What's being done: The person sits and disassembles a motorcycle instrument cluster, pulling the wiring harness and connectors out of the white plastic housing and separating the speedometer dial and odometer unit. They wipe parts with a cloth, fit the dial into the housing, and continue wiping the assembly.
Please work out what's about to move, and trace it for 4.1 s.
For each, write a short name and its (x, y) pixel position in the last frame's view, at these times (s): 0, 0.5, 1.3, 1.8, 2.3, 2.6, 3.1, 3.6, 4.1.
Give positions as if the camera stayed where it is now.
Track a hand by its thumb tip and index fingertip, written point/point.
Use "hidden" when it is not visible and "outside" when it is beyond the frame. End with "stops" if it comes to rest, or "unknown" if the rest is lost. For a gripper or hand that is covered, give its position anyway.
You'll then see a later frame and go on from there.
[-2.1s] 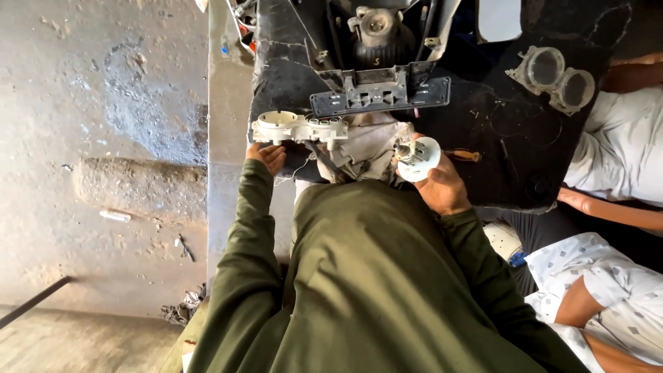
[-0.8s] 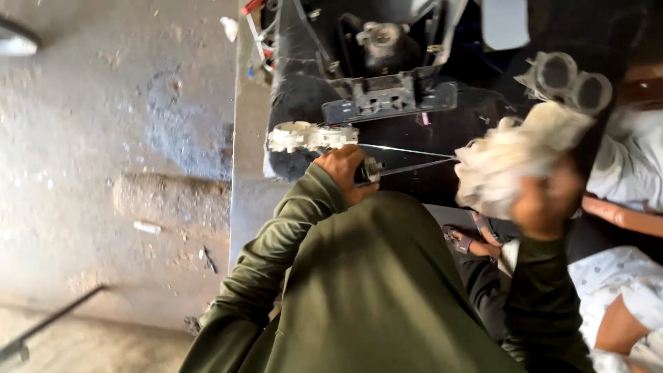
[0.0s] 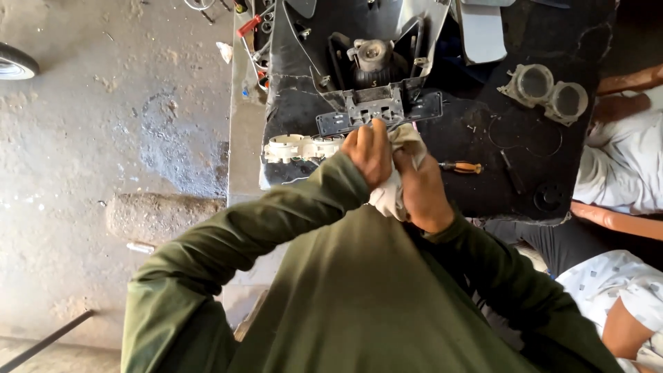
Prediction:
round speedometer dial with odometer mechanism: hidden hidden hidden (365, 136) (365, 190) (349, 195) (360, 175) (372, 189) (354, 205)
off-white cloth rag: (396, 176) (396, 142) (418, 127) (416, 149) (422, 169) (383, 166) (395, 195) (423, 216) (438, 191)
left hand: (379, 145)/(376, 135) (372, 170)/(375, 153) (385, 200)/(386, 157) (357, 142)/(350, 112) (380, 218)/(389, 168) (373, 201)/(365, 155) (355, 186)/(343, 142) (350, 180)/(343, 145) (341, 178)/(331, 165)
right hand: (399, 154)/(389, 152) (395, 171)/(403, 164) (406, 175)/(406, 160) (446, 114)/(432, 113) (445, 167)/(416, 143) (382, 191)/(356, 171) (397, 192)/(385, 179) (450, 228)/(436, 210) (475, 250)/(479, 215)

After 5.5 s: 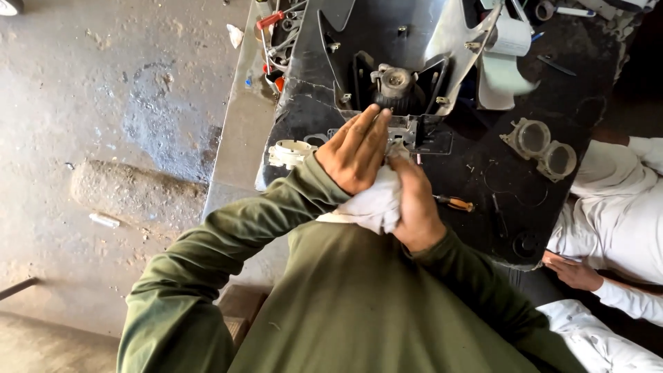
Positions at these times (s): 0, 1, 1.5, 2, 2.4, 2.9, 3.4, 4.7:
round speedometer dial with odometer mechanism: hidden (372, 179) (371, 187) (371, 190) (369, 190) (366, 190) (362, 191) (375, 230)
off-white cloth rag: (375, 200) (431, 181) (475, 184) (385, 160) (386, 205) (387, 156) (435, 192) (401, 179)
left hand: (371, 143)/(380, 123) (381, 202)/(388, 167) (374, 165)/(397, 186) (393, 206)/(378, 184) (361, 166)/(358, 148) (364, 206)/(365, 185) (375, 195)/(357, 157) (393, 268)/(371, 234)
right hand: (392, 154)/(381, 155) (464, 172)/(464, 160) (542, 175)/(532, 172) (392, 202)/(388, 186) (383, 174)/(379, 176) (382, 220)/(387, 216) (498, 181)/(493, 175) (399, 242)/(397, 226)

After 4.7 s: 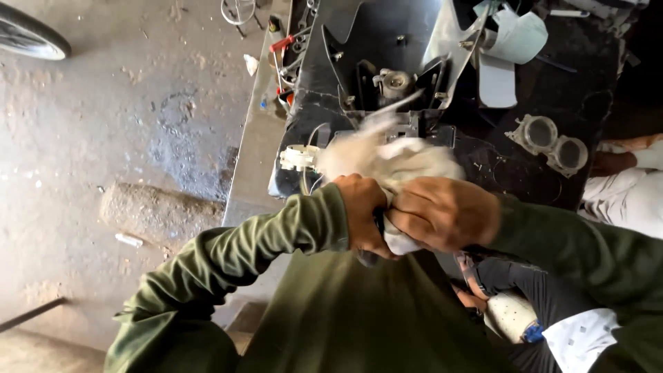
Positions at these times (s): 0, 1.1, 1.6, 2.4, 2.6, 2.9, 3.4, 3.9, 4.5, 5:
round speedometer dial with odometer mechanism: (377, 223) hidden hidden (371, 148) (394, 165) (377, 165) (348, 166) (370, 285) (361, 190) (362, 195)
off-white cloth rag: (399, 171) (379, 203) (397, 162) (457, 185) (447, 116) (386, 211) (447, 200) (433, 201) (445, 198) (445, 198)
left hand: (393, 257)/(374, 229) (378, 151)/(371, 138) (338, 227)/(346, 202) (383, 144)/(368, 115) (387, 161)/(384, 127) (365, 148)/(371, 125) (318, 163)/(366, 137) (315, 301)/(410, 266) (326, 165)/(378, 172) (332, 174)/(377, 183)
right hand: (398, 232)/(396, 213) (392, 154)/(385, 151) (376, 217)/(378, 217) (498, 188)/(497, 193) (413, 187)/(427, 156) (376, 179)/(373, 163) (489, 188)/(488, 200) (461, 211)/(494, 197) (432, 195)/(431, 177) (399, 222)/(379, 168)

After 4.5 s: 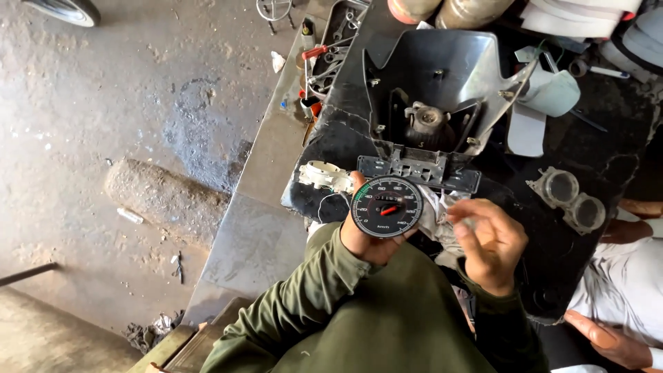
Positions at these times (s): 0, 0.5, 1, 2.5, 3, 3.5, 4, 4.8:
round speedometer dial with odometer mechanism: (386, 207) (389, 215) (387, 224) (399, 213) (350, 213) (355, 203) (359, 178) (359, 151)
left hand: (352, 176)/(406, 191) (356, 185)/(403, 201) (380, 187)/(410, 229) (382, 242)/(378, 200) (327, 228)/(328, 190) (331, 215)/(333, 177) (333, 200)/(332, 155) (337, 160)/(349, 155)
right hand: (461, 224)/(462, 204) (430, 255)/(414, 194) (399, 239)/(393, 196) (415, 226)/(423, 213) (361, 230)/(377, 221) (369, 223)/(384, 220) (374, 205)/(388, 206) (373, 155)/(377, 157)

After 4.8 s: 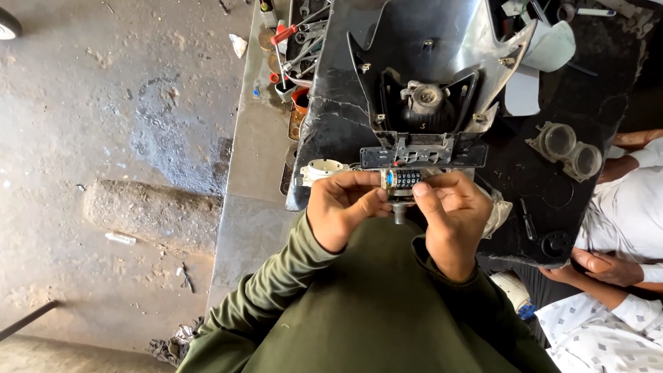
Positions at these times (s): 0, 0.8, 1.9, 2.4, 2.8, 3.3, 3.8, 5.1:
round speedometer dial with odometer mechanism: (401, 181) (399, 182) (412, 215) (469, 335) (466, 272) (485, 268) (485, 268) (478, 257)
left hand: (379, 194)/(386, 183) (389, 207)/(387, 193) (393, 232)/(389, 208) (448, 339)/(433, 315) (448, 281)/(438, 271) (449, 277)/(469, 258) (460, 280)/(469, 259) (455, 271)/(455, 253)
right hand: (421, 187)/(423, 186) (411, 197)/(418, 192) (432, 227)/(441, 204) outside/(502, 313) (482, 273)/(456, 239) (490, 271)/(484, 190) (523, 298)/(479, 183) (497, 266)/(488, 191)

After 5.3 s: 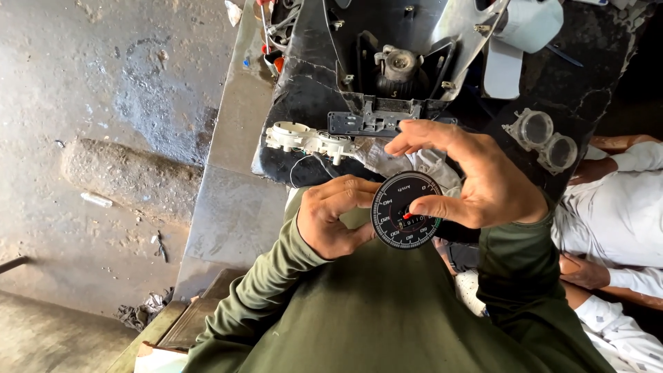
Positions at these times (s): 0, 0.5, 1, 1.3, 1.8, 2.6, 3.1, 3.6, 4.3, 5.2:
round speedometer dial with odometer mechanism: (406, 210) (387, 174) (382, 161) (381, 162) (384, 163) (383, 159) (438, 170) (438, 218) (435, 236) (435, 230)
left hand: (386, 227)/(380, 204) (380, 210)/(376, 178) (366, 179)/(369, 168) (368, 183)/(369, 168) (371, 186)/(370, 171) (397, 183)/(369, 154) (409, 212)/(403, 194) (396, 244)/(396, 228) (415, 263)/(387, 233) (411, 253)/(388, 220)
right hand: (412, 211)/(404, 125) (438, 189)/(440, 113) (473, 159)/(394, 141) (469, 159)/(391, 140) (465, 154)/(390, 140) (390, 155)/(375, 132) (502, 151)/(439, 126) (489, 241)/(453, 181) (474, 256)/(475, 220) (472, 263)/(469, 224)

